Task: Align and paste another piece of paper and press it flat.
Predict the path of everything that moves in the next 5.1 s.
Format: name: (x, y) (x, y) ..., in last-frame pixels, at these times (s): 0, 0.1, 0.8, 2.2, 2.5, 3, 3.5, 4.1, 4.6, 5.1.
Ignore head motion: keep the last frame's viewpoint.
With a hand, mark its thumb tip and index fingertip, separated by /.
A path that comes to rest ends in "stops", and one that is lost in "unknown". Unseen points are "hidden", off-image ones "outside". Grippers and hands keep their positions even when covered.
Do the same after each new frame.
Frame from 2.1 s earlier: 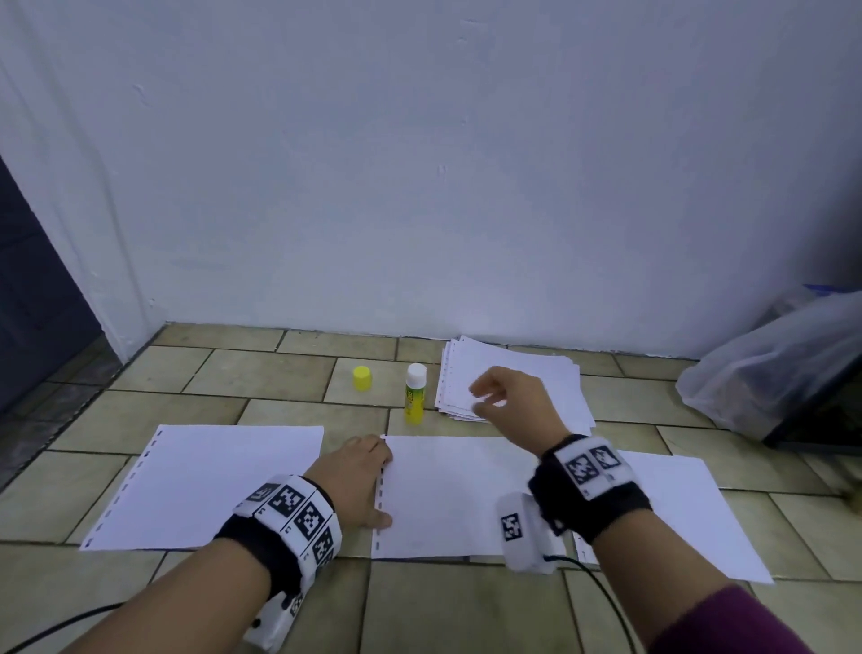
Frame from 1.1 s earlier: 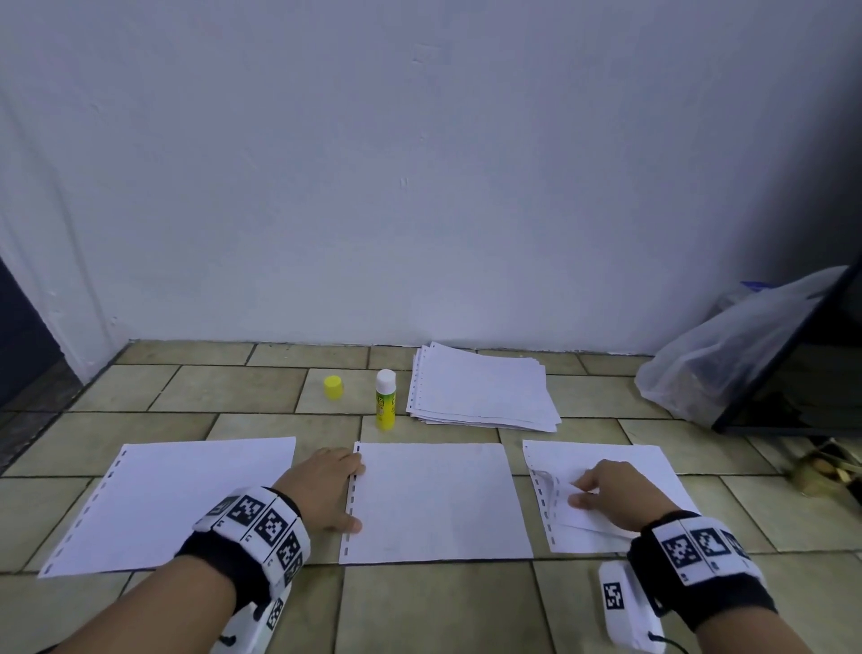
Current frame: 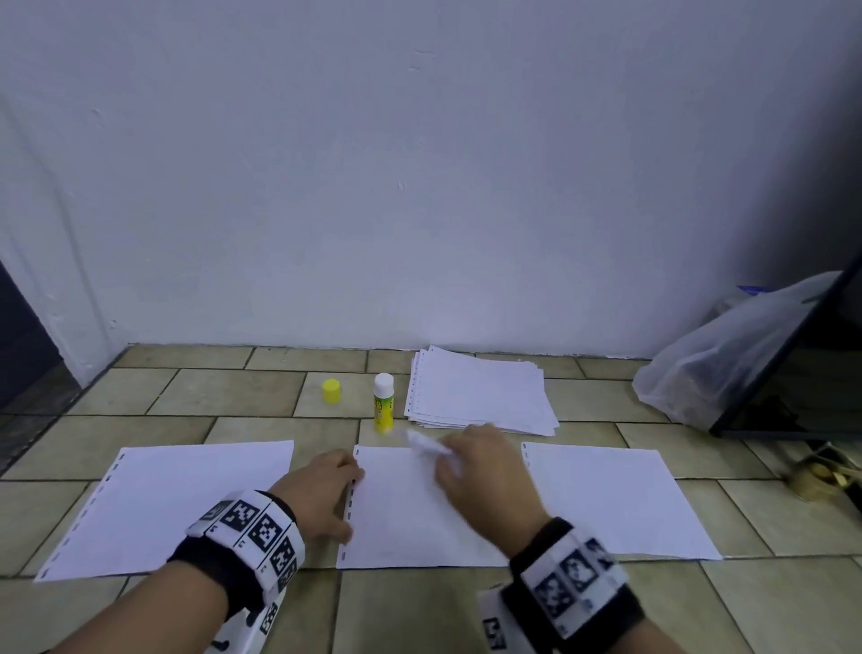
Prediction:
white perforated paper sheet: (471, 483) (443, 503) (437, 497) (429, 503) stops
left hand: (362, 528)/(369, 459) (360, 529)/(369, 459) (358, 525)/(357, 474) (339, 546)/(357, 466) (343, 547)/(358, 467) (345, 555)/(358, 451) (354, 553)/(358, 450) (350, 552)/(357, 458) (359, 534)/(360, 460) (358, 543)/(360, 457)
right hand: (442, 449)/(439, 459) (405, 468)/(407, 467) (378, 500)/(381, 483) (366, 519)/(376, 487) (378, 522)/(382, 486) (366, 543)/(381, 489) (369, 524)/(376, 492) (365, 532)/(386, 499) (383, 517)/(388, 493) (359, 548)/(363, 471)

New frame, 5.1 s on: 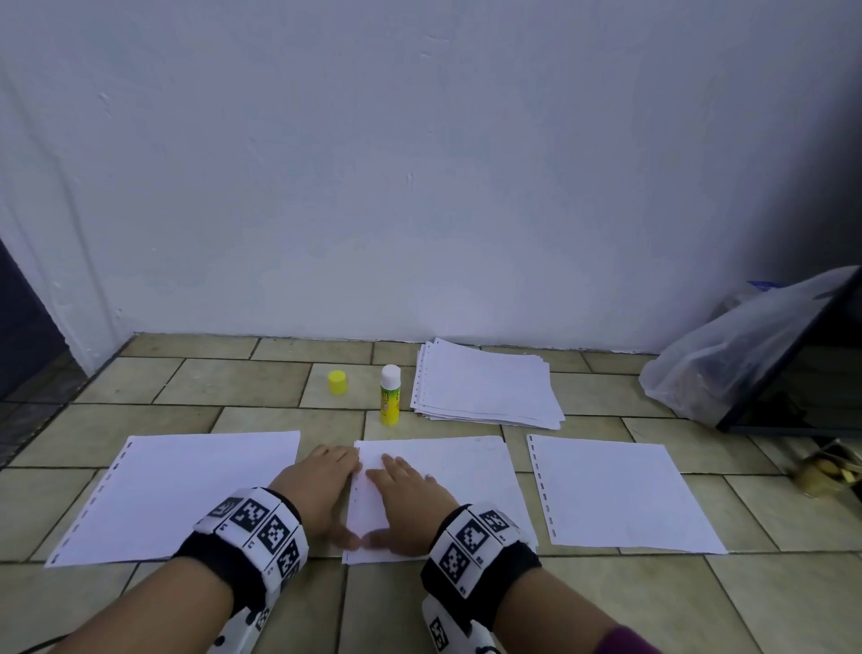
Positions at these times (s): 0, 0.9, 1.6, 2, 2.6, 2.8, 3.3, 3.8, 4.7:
right hand: (367, 538)/(369, 462) (392, 500)/(379, 468) (368, 518)/(376, 469) (379, 511)/(377, 469) (365, 550)/(378, 475) (368, 537)/(378, 474) (370, 504)/(375, 471) (367, 510)/(373, 466) (387, 518)/(382, 470)

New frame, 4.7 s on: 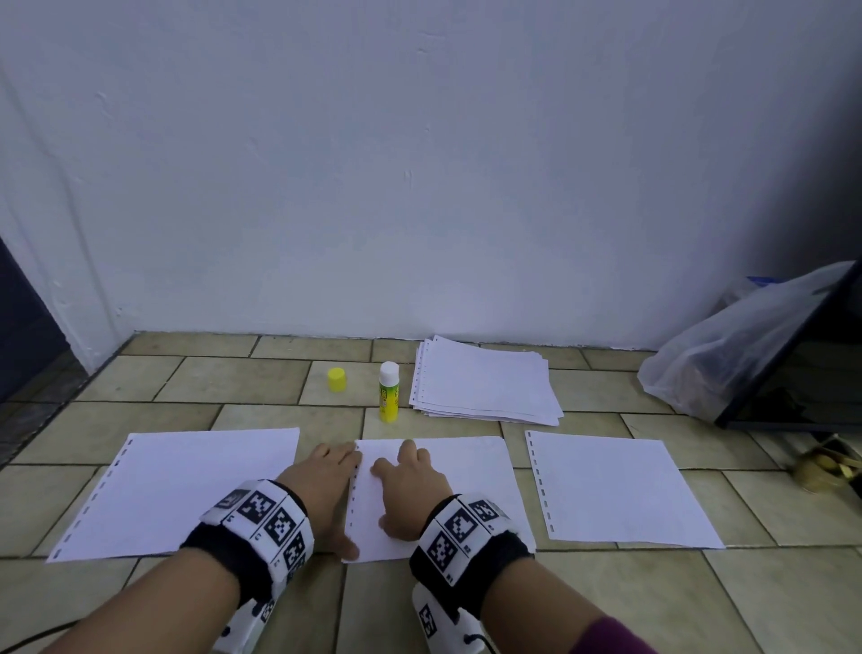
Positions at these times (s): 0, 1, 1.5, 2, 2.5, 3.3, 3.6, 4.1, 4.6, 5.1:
white perforated paper sheet: (435, 496) (435, 502) (427, 534) (425, 530) (429, 513) (421, 507) (415, 524) (422, 519) (426, 516) (428, 513)
left hand: (364, 541)/(364, 433) (383, 527)/(357, 459) (404, 524)/(395, 469) (397, 539)/(382, 455) (381, 511)/(378, 469) (382, 524)/(361, 450) (395, 513)/(392, 466) (387, 528)/(377, 450) (391, 505)/(371, 462) (370, 535)/(367, 450)
right hand: (386, 514)/(381, 466) (451, 503)/(466, 447) (403, 509)/(405, 466) (423, 496)/(435, 443) (387, 508)/(386, 465) (441, 511)/(459, 450) (445, 514)/(432, 459) (405, 512)/(380, 451) (443, 514)/(454, 459) (448, 538)/(446, 455)

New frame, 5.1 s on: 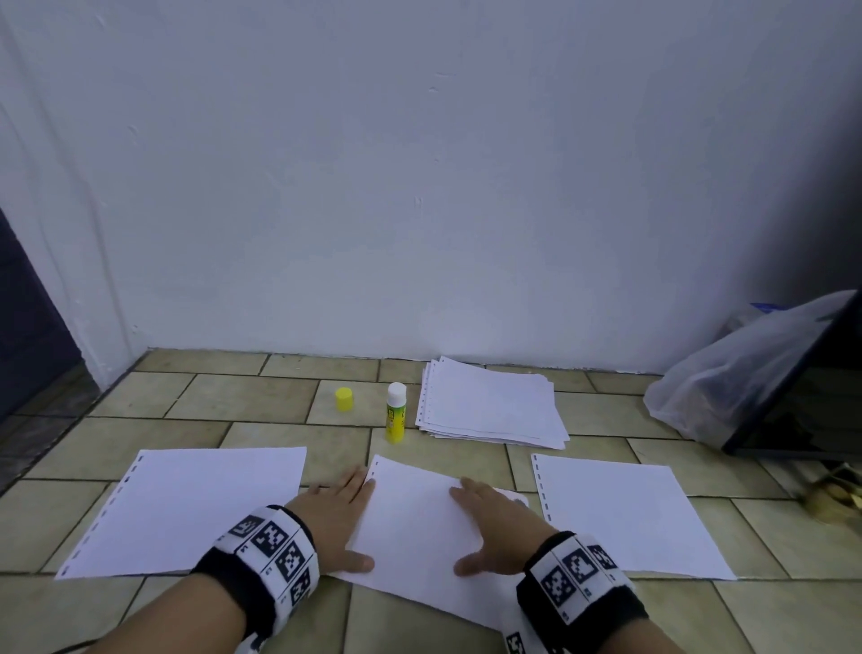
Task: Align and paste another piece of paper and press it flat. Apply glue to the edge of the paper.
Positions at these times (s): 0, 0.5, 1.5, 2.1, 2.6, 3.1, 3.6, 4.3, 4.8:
white perforated paper sheet: (434, 537) (439, 530) (545, 370) (483, 399) (491, 400) stops
white perforated paper sheet: (191, 510) (191, 510) (191, 510) (191, 510) (191, 510) (191, 510) (202, 518) (381, 525) (392, 524)
white perforated paper sheet: (626, 515) (626, 515) (626, 515) (626, 515) (626, 515) (626, 515) (627, 527) (623, 518) (531, 509)
left hand: (375, 558)/(373, 471) (379, 554)/(366, 473) (375, 550)/(364, 473) (374, 549)/(362, 472) (375, 554)/(362, 474) (350, 511)/(349, 467) (286, 492)/(288, 497) (412, 531)/(435, 506) (382, 547)/(419, 498)
right hand: (454, 563)/(452, 477) (474, 546)/(492, 451) (618, 406)/(596, 375) (523, 411)/(530, 401) (540, 444)/(534, 410) (546, 523)/(539, 458) (545, 522)/(549, 468) (549, 509)/(539, 477) (492, 447)/(493, 440)

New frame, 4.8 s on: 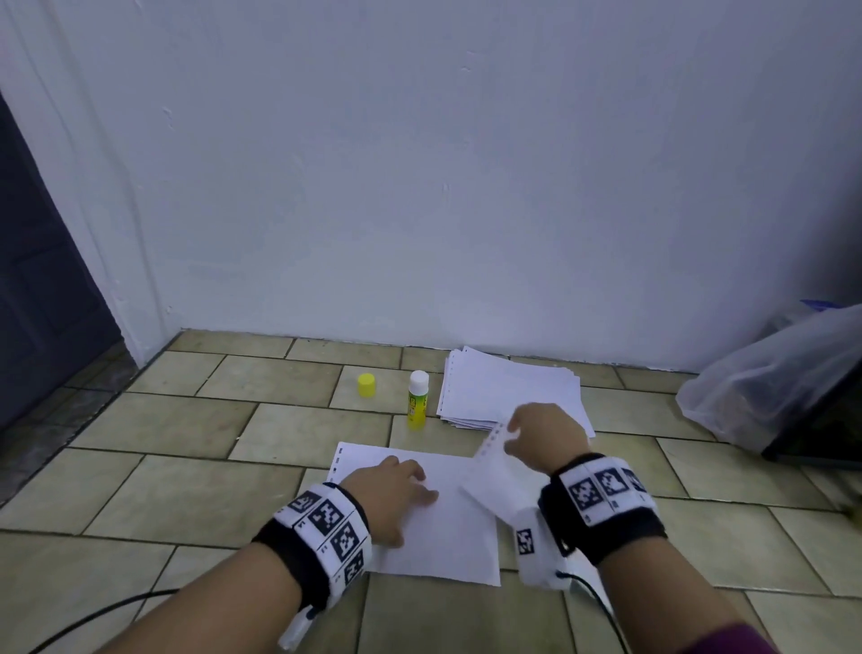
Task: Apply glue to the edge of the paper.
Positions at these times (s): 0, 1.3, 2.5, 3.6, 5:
yellow glue stick: (418, 401) (418, 401) (463, 415) (491, 420) (515, 446)
white perforated paper sheet: (411, 511) (410, 509) (396, 520) (411, 530) (422, 509)
white perforated paper sheet: (555, 506) (623, 513) (627, 521) stops
left hand: (401, 533)/(439, 486) (405, 532)/(441, 486) (421, 540)/(424, 473) (411, 525)/(404, 473) (392, 545)/(415, 471)
right hand: (514, 439)/(516, 432) (546, 504)/(539, 473) (458, 424)/(465, 398) (490, 422)/(490, 408) (509, 446)/(509, 427)

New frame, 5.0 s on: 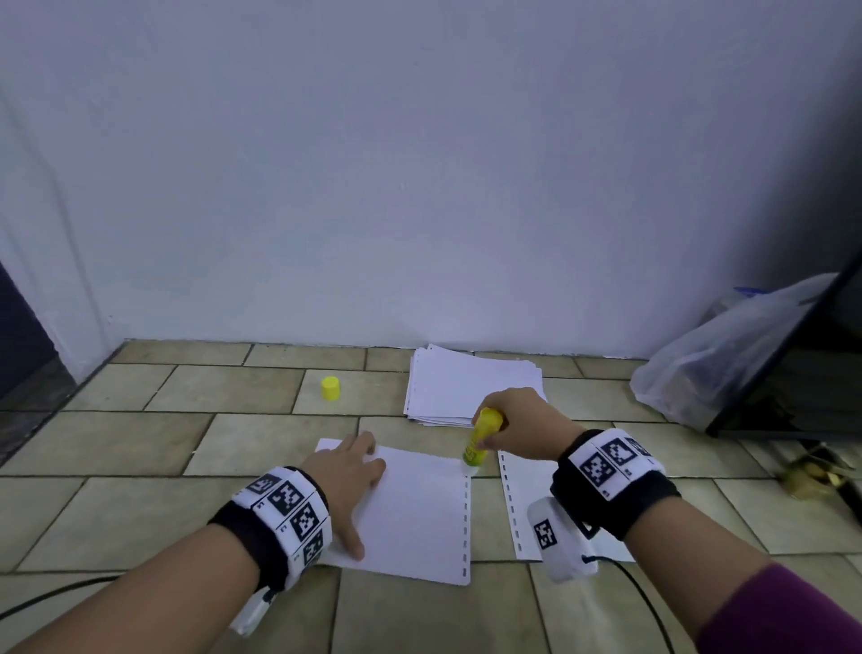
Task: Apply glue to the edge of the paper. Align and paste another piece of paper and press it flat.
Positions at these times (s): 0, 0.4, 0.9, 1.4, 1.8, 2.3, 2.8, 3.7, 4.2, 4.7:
yellow glue stick: (481, 440) (446, 425) (406, 428) (461, 458) (443, 423) (385, 421) (460, 464) (404, 388) (377, 401) (375, 399)
white perforated paper sheet: (392, 510) (371, 526) (370, 528) (383, 530) (389, 517) (405, 516) (405, 515) (401, 492) stops
left hand: (363, 549)/(383, 472) (357, 541)/(368, 474) (358, 540)/(383, 468) (345, 517)/(379, 476) (370, 530)/(368, 475) (364, 521)/(370, 468) (330, 491)/(370, 473) (338, 526)/(346, 452) (340, 524)/(343, 443) (338, 528)/(339, 449)
right hand: (475, 440)/(475, 422) (441, 426)/(443, 410) (403, 428)/(406, 408) (459, 457)/(466, 445) (445, 423)/(446, 412) (385, 423)/(383, 405) (454, 470)/(462, 450) (399, 406)/(402, 395) (377, 410)/(385, 393) (495, 466)/(509, 430)

